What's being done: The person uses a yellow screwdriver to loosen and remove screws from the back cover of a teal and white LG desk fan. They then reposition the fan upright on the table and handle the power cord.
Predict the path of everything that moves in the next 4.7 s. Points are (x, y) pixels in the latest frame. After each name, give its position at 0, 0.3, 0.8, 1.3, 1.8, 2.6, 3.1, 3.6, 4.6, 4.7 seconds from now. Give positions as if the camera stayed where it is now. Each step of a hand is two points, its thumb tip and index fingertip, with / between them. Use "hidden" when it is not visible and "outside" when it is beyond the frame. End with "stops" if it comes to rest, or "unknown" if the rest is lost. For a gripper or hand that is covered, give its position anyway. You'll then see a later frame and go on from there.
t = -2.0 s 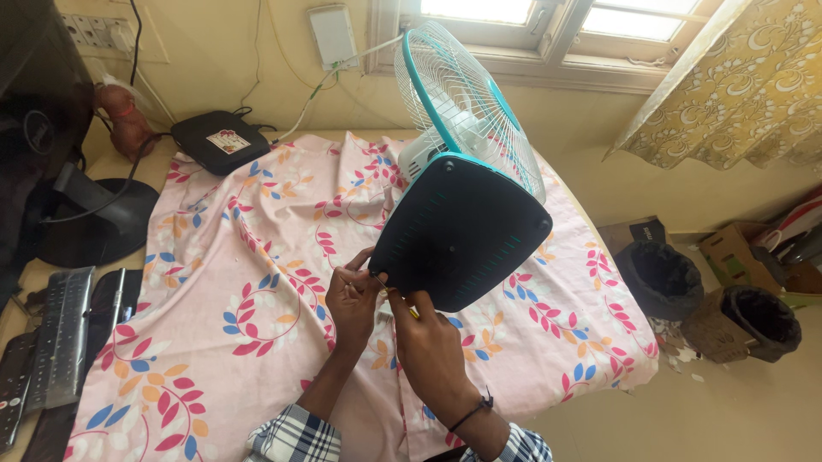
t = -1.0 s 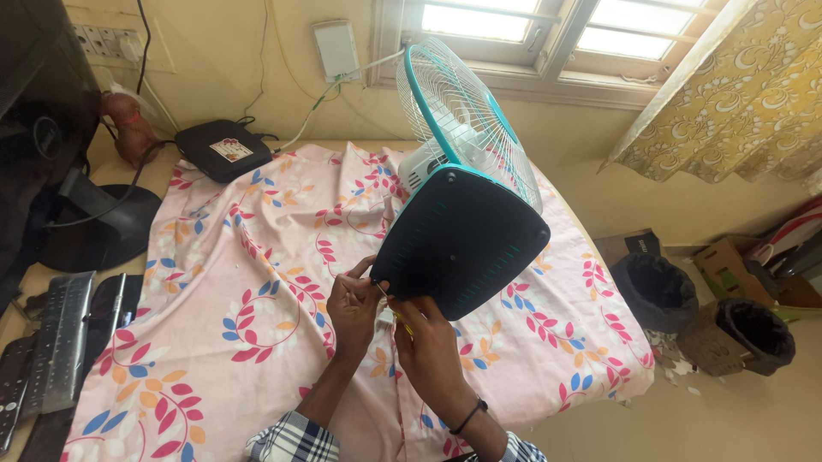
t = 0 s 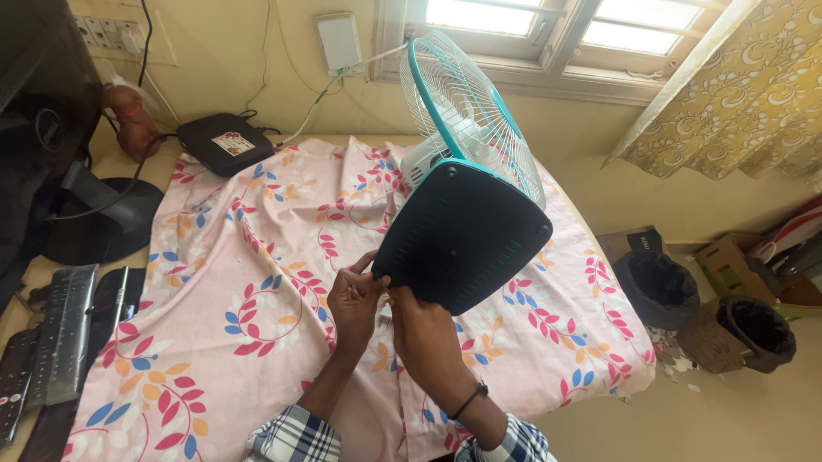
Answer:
yellow screwdriver: (389, 294) (395, 303) (417, 318) (404, 302) (404, 318) (394, 307) (389, 301) (403, 304) (426, 317) (427, 318)
left hand: (385, 277)/(366, 280) (383, 276)/(366, 278) (384, 276)/(365, 277) (383, 278)/(365, 278) (383, 276)/(365, 277) (381, 277)/(365, 282) (381, 278)/(364, 280) (383, 280)/(365, 283) (383, 282)/(365, 264) (381, 282)/(368, 259)
right hand: (393, 304)/(394, 297) (402, 303)/(395, 300) (415, 323)/(418, 309) (417, 321)/(408, 300) (404, 337)/(396, 307) (394, 327)/(390, 287) (396, 325)/(398, 312) (403, 321)/(395, 297) (423, 325)/(428, 310) (424, 324)/(429, 309)

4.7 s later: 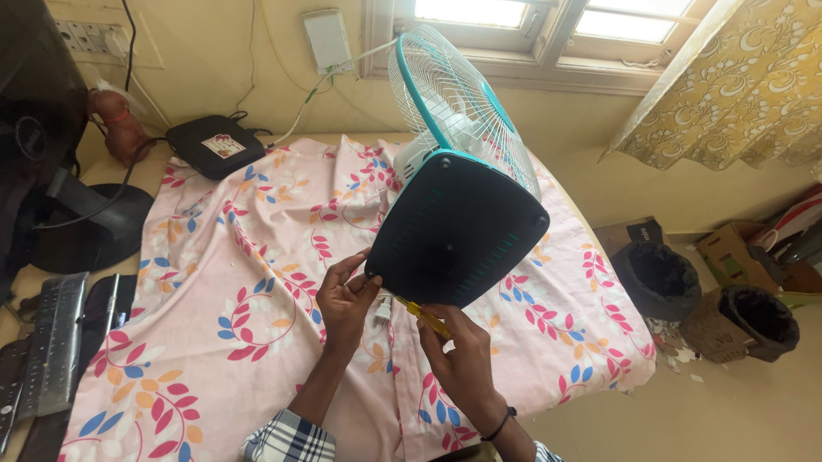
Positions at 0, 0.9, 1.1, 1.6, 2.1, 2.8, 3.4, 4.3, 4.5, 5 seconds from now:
yellow screwdriver: (424, 316) (392, 298) (398, 310) (389, 292) (389, 295) (395, 296) (403, 305) (405, 317) (407, 314) (394, 299)
left hand: (377, 280)/(363, 258) (375, 279)/(366, 254) (376, 279)/(367, 254) (381, 282)/(375, 258) stops
right hand: (420, 322)/(426, 306) (399, 327)/(394, 301) (396, 327)/(388, 302) (383, 313)/(389, 304) (378, 313)/(392, 319) (415, 325)/(403, 293) (412, 306)/(402, 299) (405, 335)/(409, 311) (404, 329)/(411, 308) (403, 329)/(399, 297)

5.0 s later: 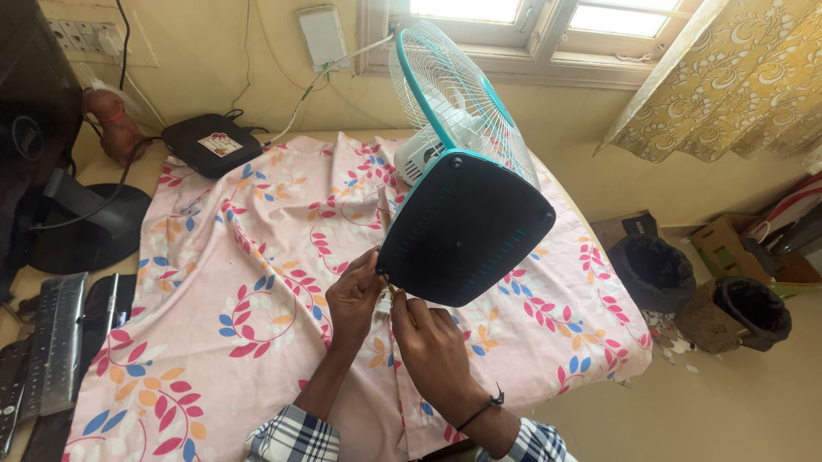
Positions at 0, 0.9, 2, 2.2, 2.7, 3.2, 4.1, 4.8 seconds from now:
yellow screwdriver: (394, 293) (394, 290) (414, 309) (410, 306) (392, 289) (391, 289) (393, 289) (410, 313)

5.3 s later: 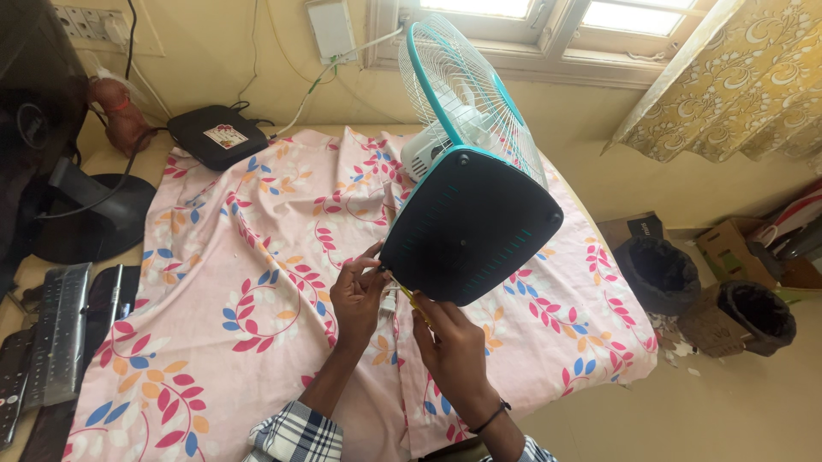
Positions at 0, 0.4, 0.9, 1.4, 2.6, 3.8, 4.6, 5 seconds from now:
teal and white desk fan: (471, 181) (472, 180) (472, 179) (468, 180) (455, 177) (457, 178) (458, 178) (465, 171)
yellow screwdriver: (415, 303) (404, 293) (394, 288) (406, 297) (491, 295) (510, 295) stops
left hand: (387, 273)/(378, 263) (386, 272)/(379, 262) (387, 273)/(379, 262) (383, 271)/(376, 259) (358, 261)/(346, 250) (361, 264)/(352, 258) (338, 258)/(344, 259) (329, 286)/(332, 281)
right hand: (417, 316)/(416, 295) (409, 315)/(407, 289) (400, 320)/(403, 291) (419, 301)/(404, 287) (489, 299)/(494, 289) (451, 276)/(467, 251) (445, 285)/(464, 254) (447, 293)/(469, 256)

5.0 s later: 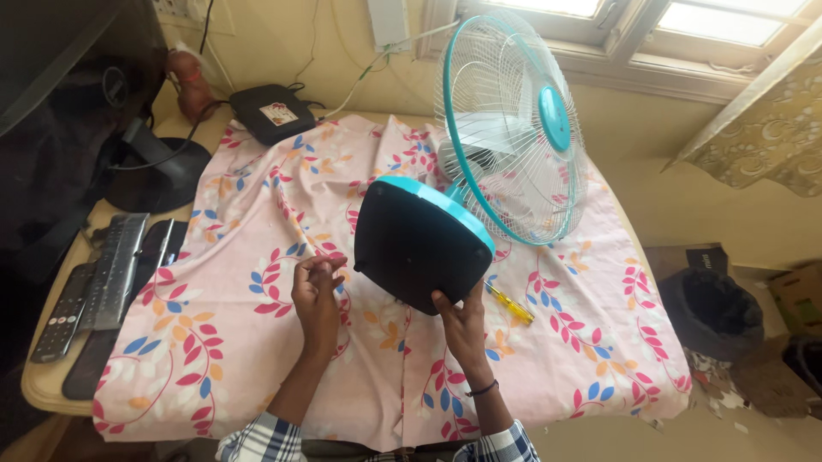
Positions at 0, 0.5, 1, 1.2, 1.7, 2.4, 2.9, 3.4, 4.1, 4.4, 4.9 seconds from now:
left hand: (325, 265)/(329, 261) (361, 273)/(356, 267) (352, 264)/(347, 259) (351, 262)/(351, 265) (347, 264)/(349, 264) (344, 265)/(345, 262) (353, 271)/(344, 260) (346, 270)/(340, 257) (357, 265)/(340, 254) (366, 274)/(350, 248) (330, 256)/(339, 248)
right hand: (438, 291)/(466, 259) (436, 294)/(463, 262) (417, 290)/(441, 262) (415, 293)/(438, 265) (408, 299)/(433, 273) (408, 302)/(434, 277) (408, 304)/(433, 280) (407, 308)/(435, 277) (408, 312)/(431, 279) (488, 303)/(497, 285) (501, 313)/(506, 306)

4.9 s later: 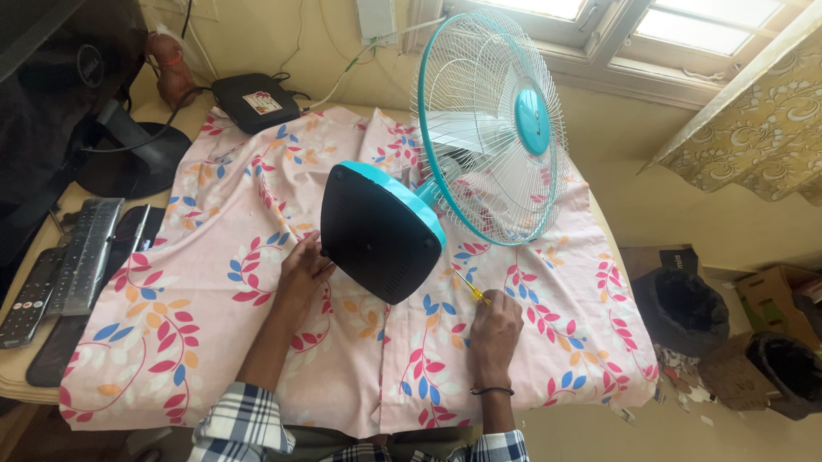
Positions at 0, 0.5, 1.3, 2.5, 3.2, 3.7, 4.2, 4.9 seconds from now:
yellow screwdriver: (475, 291) (451, 307) (291, 291) (246, 217) (215, 200) (198, 191) (215, 202) hidden
left hand: (311, 244)/(320, 235) (347, 262)/(340, 227) (365, 238)/(355, 198) (383, 225)/(368, 190) (384, 229)/(371, 194) (380, 232)/(368, 197) (378, 232)/(372, 199) (389, 235)/(372, 202)
right hand: (480, 303)/(485, 296) (463, 318)/(471, 304) (368, 296)/(375, 282) (366, 276)/(371, 256) (350, 273)/(356, 257) (346, 272)/(359, 250) (350, 247)/(368, 248) (373, 286)/(377, 244)

